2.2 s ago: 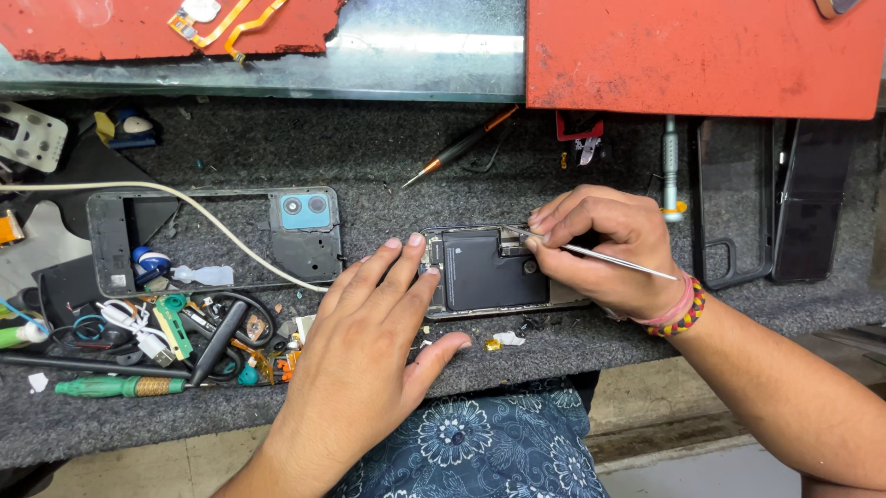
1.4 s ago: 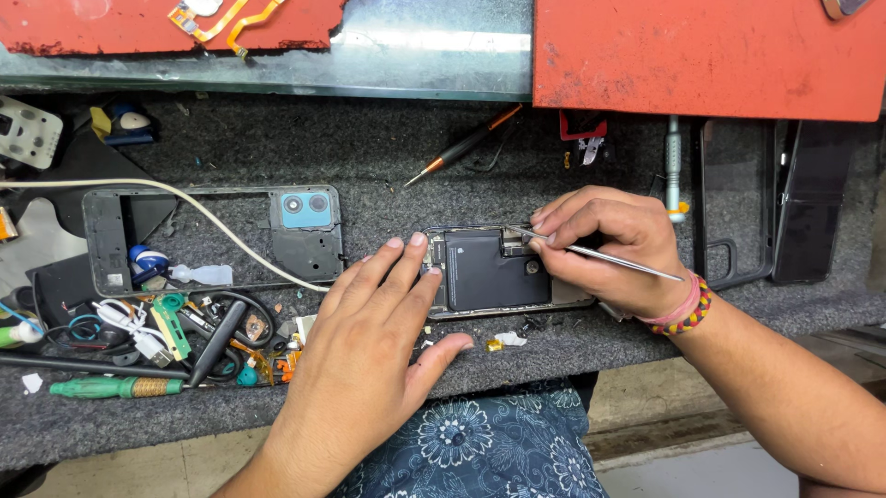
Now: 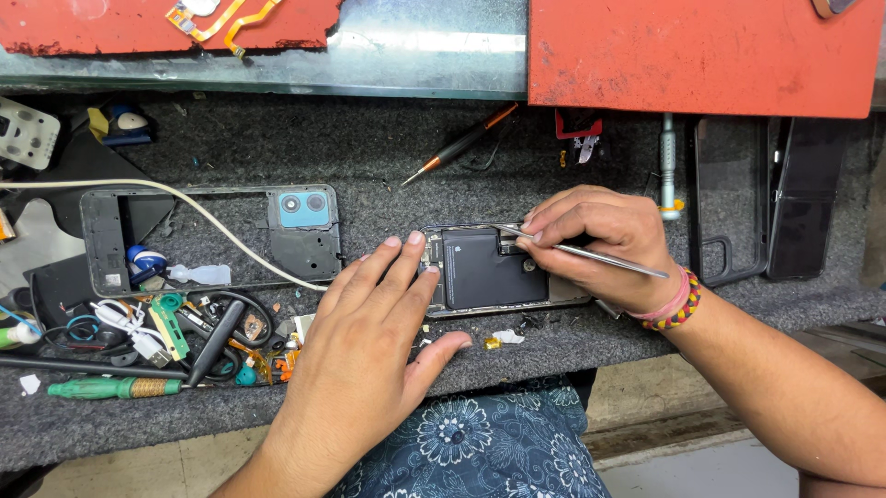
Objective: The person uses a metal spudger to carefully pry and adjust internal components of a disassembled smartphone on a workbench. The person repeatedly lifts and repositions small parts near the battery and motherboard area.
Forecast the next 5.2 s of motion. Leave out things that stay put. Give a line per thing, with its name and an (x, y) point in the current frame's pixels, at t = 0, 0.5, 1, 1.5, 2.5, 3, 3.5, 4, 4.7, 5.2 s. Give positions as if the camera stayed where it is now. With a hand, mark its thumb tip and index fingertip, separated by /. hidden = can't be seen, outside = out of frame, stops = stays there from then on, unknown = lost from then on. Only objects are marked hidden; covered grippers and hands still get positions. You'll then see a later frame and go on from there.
silver metal tweezers: (581, 250) (597, 239) (541, 350) (600, 225) (561, 279) (567, 247) (530, 249) (503, 258) stops
left hand: (461, 342)/(428, 270) (462, 341)/(428, 270) (443, 367)/(452, 333) (453, 356)/(425, 336) (434, 339)/(425, 283) (416, 310)/(403, 268) (428, 332)/(411, 261) (427, 329)/(402, 240) stops
right hand: (530, 250)/(540, 245) (540, 236)/(558, 232) (486, 375)/(498, 355) (538, 228)/(555, 221) (515, 302)/(528, 284) (504, 249)/(525, 244) (475, 244)/(495, 243) (457, 258)/(471, 253) (457, 253)/(477, 250) (452, 256)/(468, 251)

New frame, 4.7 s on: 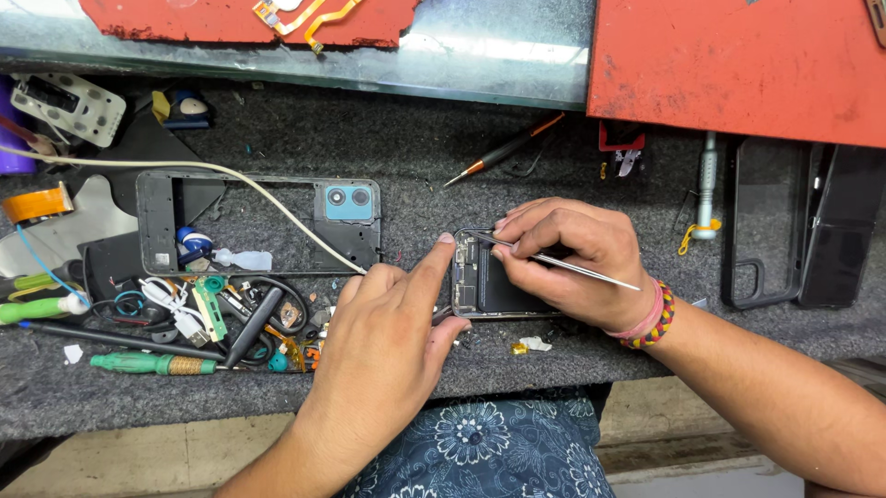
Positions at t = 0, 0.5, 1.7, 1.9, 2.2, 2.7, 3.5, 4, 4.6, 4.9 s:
silver metal tweezers: (551, 260) (549, 262) (545, 269) (548, 261) (543, 266) (549, 261) (546, 267) (545, 267) (543, 276) (546, 268)
right hand: (500, 255)/(521, 254) (495, 258)/(513, 254) (489, 262)/(510, 259) (493, 259)/(510, 255) (490, 260)/(510, 259) (494, 261)/(509, 257) (491, 265)/(511, 261) (492, 268)/(509, 262) (493, 281)/(508, 271) (490, 270)/(511, 267)

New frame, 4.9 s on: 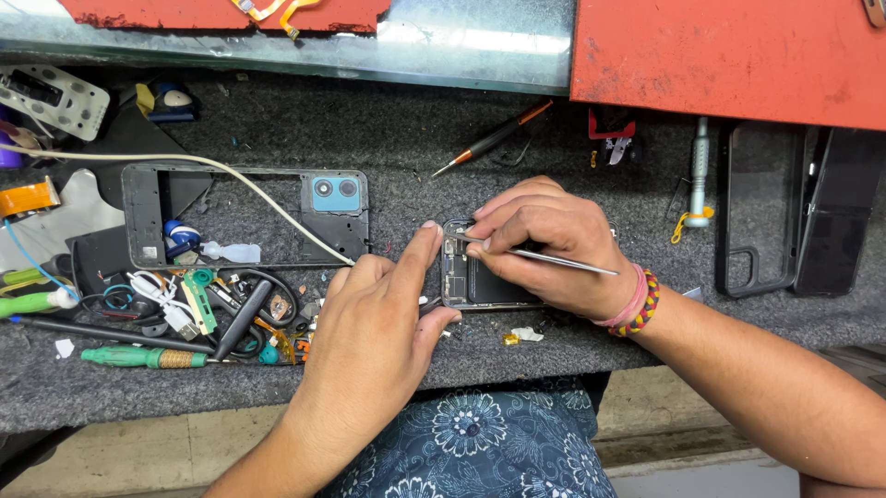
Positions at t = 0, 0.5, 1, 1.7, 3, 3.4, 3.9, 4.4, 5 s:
silver metal tweezers: (536, 256) (531, 265) (526, 273) (535, 262) stops

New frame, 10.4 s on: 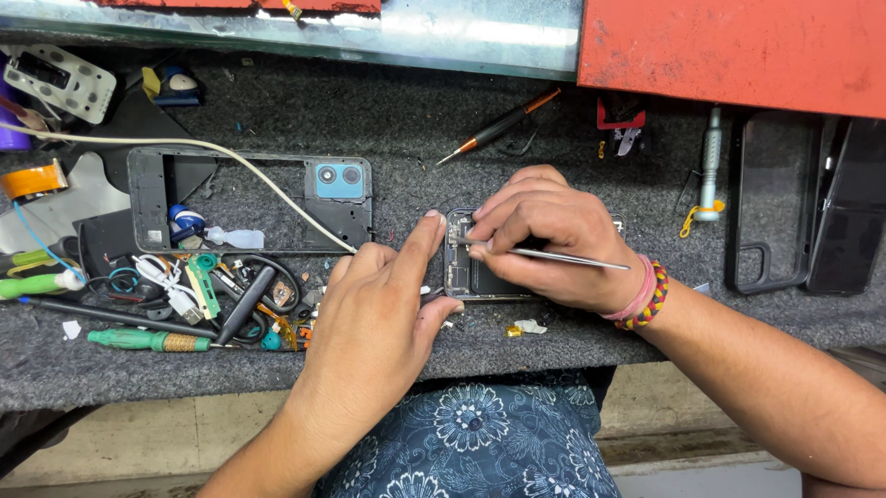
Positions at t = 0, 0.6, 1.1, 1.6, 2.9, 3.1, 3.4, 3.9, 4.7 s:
silver metal tweezers: (541, 255) (514, 283) (513, 293) (515, 283) (538, 266) (536, 266) (538, 264) (548, 258) (540, 252)
left hand: (452, 308)/(431, 213) (453, 307)/(430, 211) (451, 309)/(427, 212) (453, 310)/(429, 212) (454, 309)/(433, 214) (452, 309)/(431, 214) (453, 308)/(432, 213) (440, 286)/(440, 268) (454, 311)/(441, 252)
right hand: (485, 261)/(505, 254) (480, 260)/(460, 228) (475, 271)/(453, 254) (487, 270)/(464, 252) (491, 270)/(500, 259) (492, 269)/(501, 260) (492, 264)/(503, 255) (501, 281)/(514, 265) (494, 260)/(508, 256)

